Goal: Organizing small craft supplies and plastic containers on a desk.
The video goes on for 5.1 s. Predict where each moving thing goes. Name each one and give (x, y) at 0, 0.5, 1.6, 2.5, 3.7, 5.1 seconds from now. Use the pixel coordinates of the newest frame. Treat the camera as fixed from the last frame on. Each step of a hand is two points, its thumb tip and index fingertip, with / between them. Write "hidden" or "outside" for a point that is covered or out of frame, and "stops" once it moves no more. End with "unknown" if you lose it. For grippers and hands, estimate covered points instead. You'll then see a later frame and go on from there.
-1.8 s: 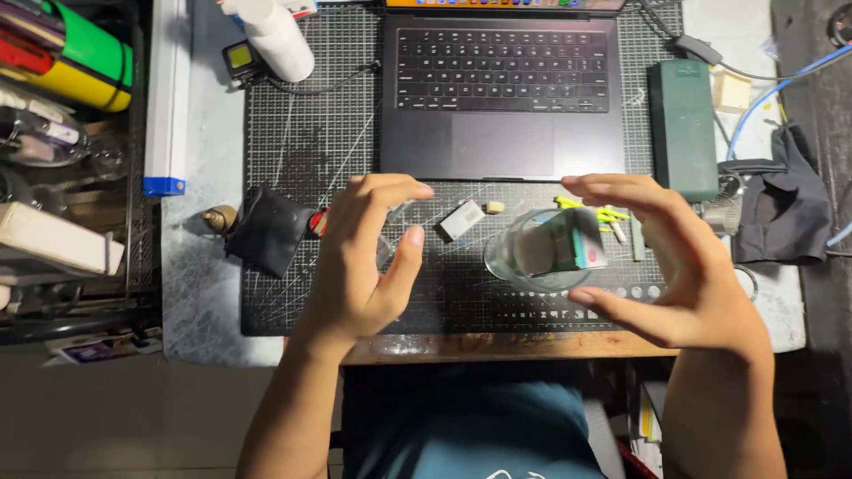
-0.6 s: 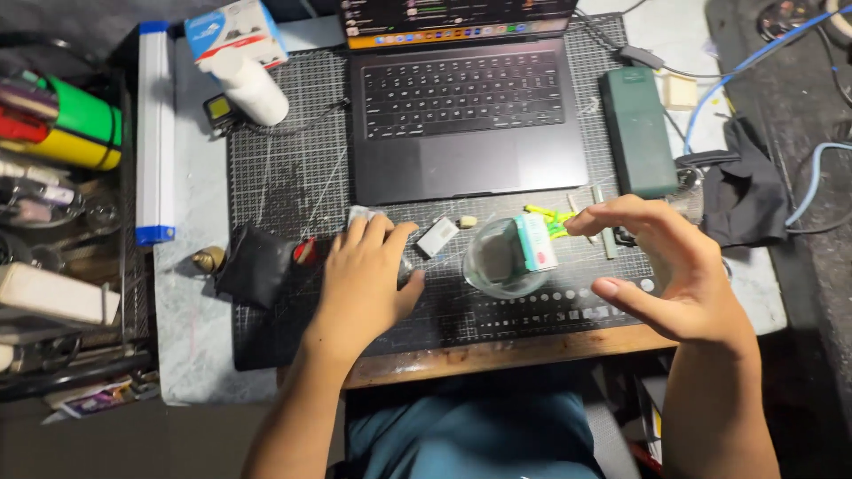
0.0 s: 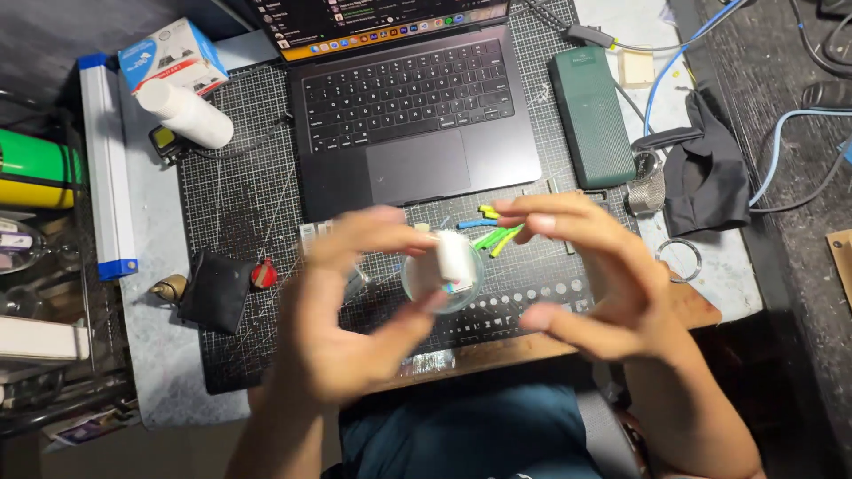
clear stemmed glass: (439, 275) (439, 275) (440, 294) (429, 296) (426, 299) (451, 294)
green stapler box: (429, 273) (453, 265) (464, 281) (459, 278) (461, 280) (501, 265)
small white rectangular block: (454, 259) (508, 254) (514, 275) hidden hidden hidden
left hand: (425, 291)/(375, 213) (464, 321)/(454, 230) (480, 321)/(465, 241) (482, 328)/(452, 243) (470, 316)/(455, 243) (493, 340)/(446, 266)
right hand: (520, 316)/(538, 217) (500, 274)/(524, 256) (512, 286)/(539, 289) (477, 325)/(498, 304) (468, 347)/(482, 257) (524, 301)/(562, 241)

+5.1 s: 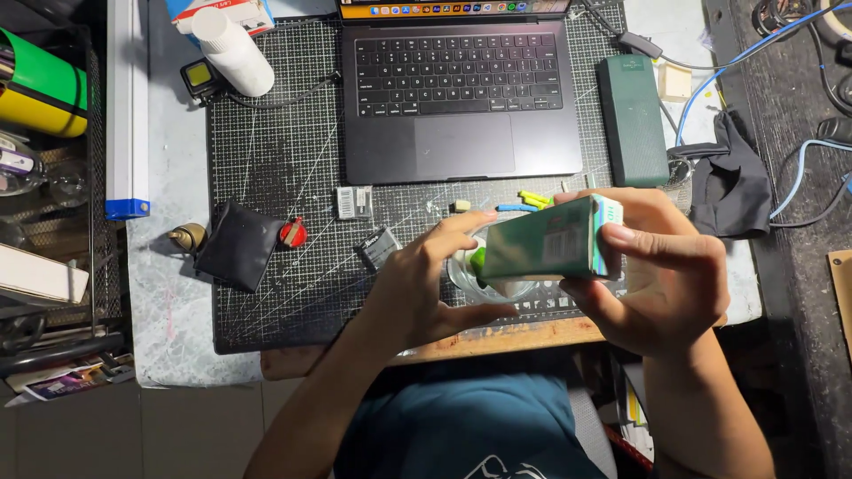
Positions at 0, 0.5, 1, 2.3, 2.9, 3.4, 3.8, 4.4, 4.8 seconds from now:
clear stemmed glass: (482, 269) (490, 261) (520, 249) (520, 249) (520, 249) (520, 256) (526, 256) (534, 241) (534, 241)
green stapler box: (549, 241) (540, 245) (562, 222) (680, 225) (568, 231) (559, 235) (567, 233) (573, 236) (558, 237)
small beige eraser: (461, 206) (461, 206) (461, 206) (520, 218) hidden hidden hidden hidden hidden
small dark plastic packet: (379, 247) (379, 247) (379, 247) (379, 247) (379, 247) (379, 247) (379, 247) (377, 221) (360, 216)
small packet with barcode label: (353, 202) (353, 202) (353, 202) (353, 202) (353, 202) (353, 202) (353, 202) (365, 206) (370, 208)
left hand: (511, 320)/(473, 240) (533, 303)/(481, 219) (404, 209)/(398, 163) (522, 233)/(524, 214) (440, 235)/(455, 193) (537, 301)/(526, 214) (529, 296)/(521, 199) (397, 234)/(387, 191) (379, 223)/(363, 194)
right hand: (568, 280)/(622, 220) (507, 259)/(574, 247) (555, 237)/(621, 196) (681, 243)/(807, 223) (558, 259)/(628, 223) (545, 256)/(591, 236) (544, 262)/(596, 225) (554, 281)/(618, 222) (587, 284)/(612, 218)

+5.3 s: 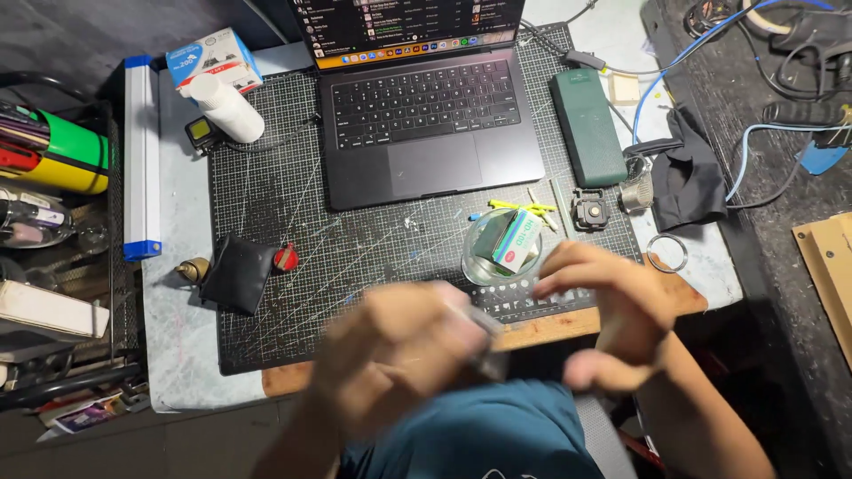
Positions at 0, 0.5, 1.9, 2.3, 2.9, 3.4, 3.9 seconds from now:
clear stemmed glass: (501, 247) (501, 247) (480, 251) (485, 255) (487, 255) (484, 260) (411, 279)
green stapler box: (509, 238) (509, 238) (488, 227) (218, 212) stops
small dark plastic packet: (482, 335) (599, 289) (525, 235) hidden hidden hidden hidden
small packet with barcode label: (482, 323) (607, 282) (520, 230) hidden hidden hidden hidden
left hand: (442, 364)/(466, 331) (570, 349)/(565, 370) (498, 265)/(483, 209) (510, 299)/(493, 213) (516, 305)/(494, 205) (518, 311)/(479, 208) (446, 323)/(396, 240)
right hand: (570, 376)/(551, 281) (623, 302)/(627, 269) (549, 222)/(540, 211) (540, 234)/(540, 184) (546, 236)/(525, 181) (546, 261)/(539, 249) (458, 264)/(453, 259)

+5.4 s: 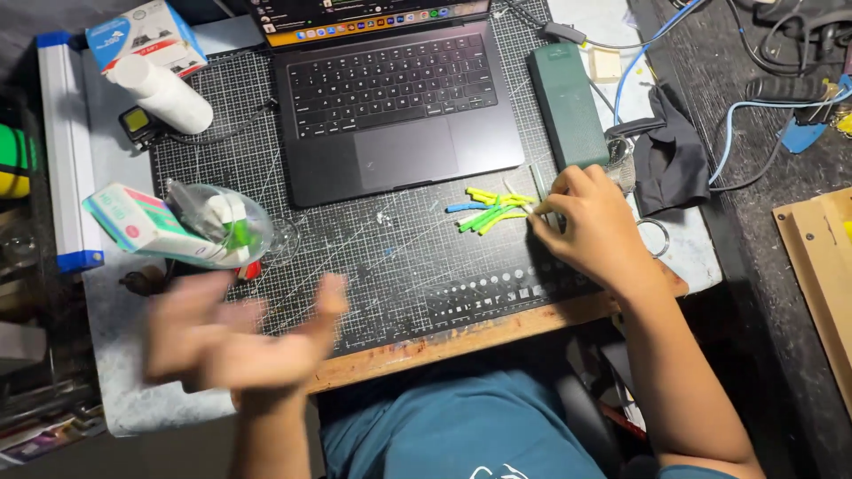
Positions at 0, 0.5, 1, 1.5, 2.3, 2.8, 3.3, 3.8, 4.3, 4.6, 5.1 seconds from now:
bunch of yellow, green and blue sticks: (490, 210) (504, 210) (487, 220) (485, 223) (489, 234) (487, 237) stops
left hand: (309, 267)/(181, 296) (494, 243)/(490, 205) (454, 250)/(457, 232) (475, 253)/(481, 232) (473, 258)/(475, 213) (473, 255)/(476, 230) (482, 275)/(478, 215) (478, 269)/(485, 218) (485, 273)/(491, 212) (492, 254)/(483, 204) (487, 247)/(491, 235)
right hand: (533, 222)/(543, 215) (530, 259)/(540, 247) (534, 239)/(523, 205) (524, 243)/(530, 230) (530, 265)/(525, 250) (501, 269)/(503, 256) (513, 229)/(525, 216) (504, 236)/(499, 222) (508, 226)/(504, 214) (513, 223)/(512, 211) (524, 230)/(520, 193)

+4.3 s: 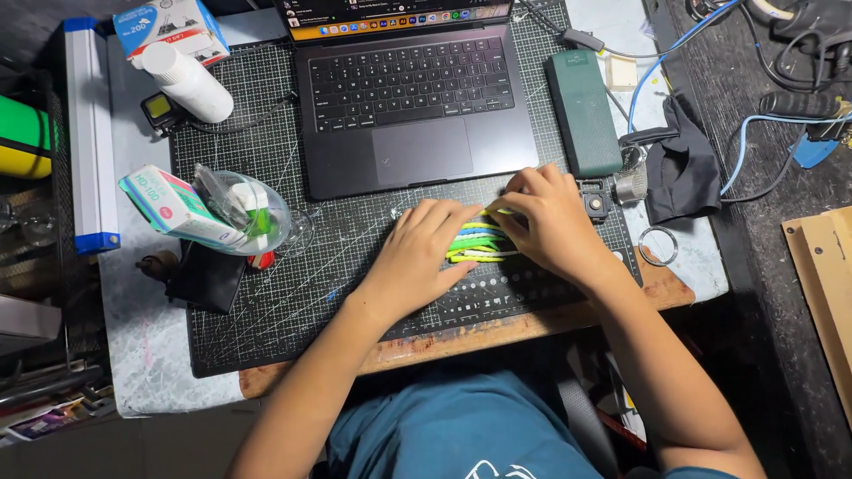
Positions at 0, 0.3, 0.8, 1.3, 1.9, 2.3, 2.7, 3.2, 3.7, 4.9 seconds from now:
bunch of yellow, green and blue sticks: (477, 241) (480, 237) (477, 236) (476, 238) (481, 240) (482, 243) (491, 240) (503, 241) (490, 257) (503, 229)
black square camera mount: (592, 200) (592, 200) (592, 200) (592, 200) (592, 200) (540, 209) (594, 160) (608, 174) (622, 188) (622, 188)
left hand: (475, 267)/(481, 207) (480, 248)/(471, 198) (474, 240)/(478, 228) (467, 237)/(470, 224) (461, 233)/(474, 204) (483, 272)/(487, 208) (489, 266)/(492, 218) (504, 267)/(512, 209) (504, 271)/(520, 199) (486, 252)/(492, 217)
right hand: (499, 222)/(495, 210) (503, 218)/(501, 205) (512, 224)/(509, 188) (502, 230)/(500, 197) (506, 238)/(490, 214) (535, 223)/(528, 194) (572, 178)/(582, 153) (556, 222)/(562, 206) (580, 239)/(590, 224) (556, 239)/(560, 216)

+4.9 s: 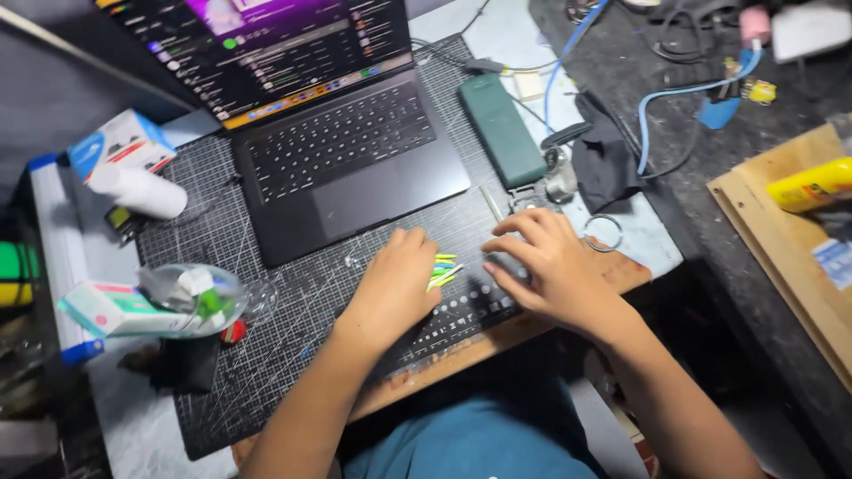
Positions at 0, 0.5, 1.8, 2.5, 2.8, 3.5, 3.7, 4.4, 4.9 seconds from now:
bunch of yellow, green and blue sticks: (443, 271) (433, 270) (433, 263) (428, 240) (418, 256) (374, 326) stops
left hand: (435, 295)/(432, 261) (430, 289)/(424, 257) (420, 283)/(418, 270) (439, 236)/(438, 201) (432, 283)/(449, 237) (381, 443)/(348, 291) (358, 451)/(353, 294) (364, 451)/(367, 297) (359, 451)/(367, 301)
right hand: (490, 272)/(488, 251) (466, 279)/(460, 252) (443, 270)/(441, 242) (450, 257)/(447, 227) (462, 246)/(466, 236) (426, 424)/(386, 301) (429, 422)/(389, 306) (434, 408)/(397, 300) (432, 406)/(395, 302)

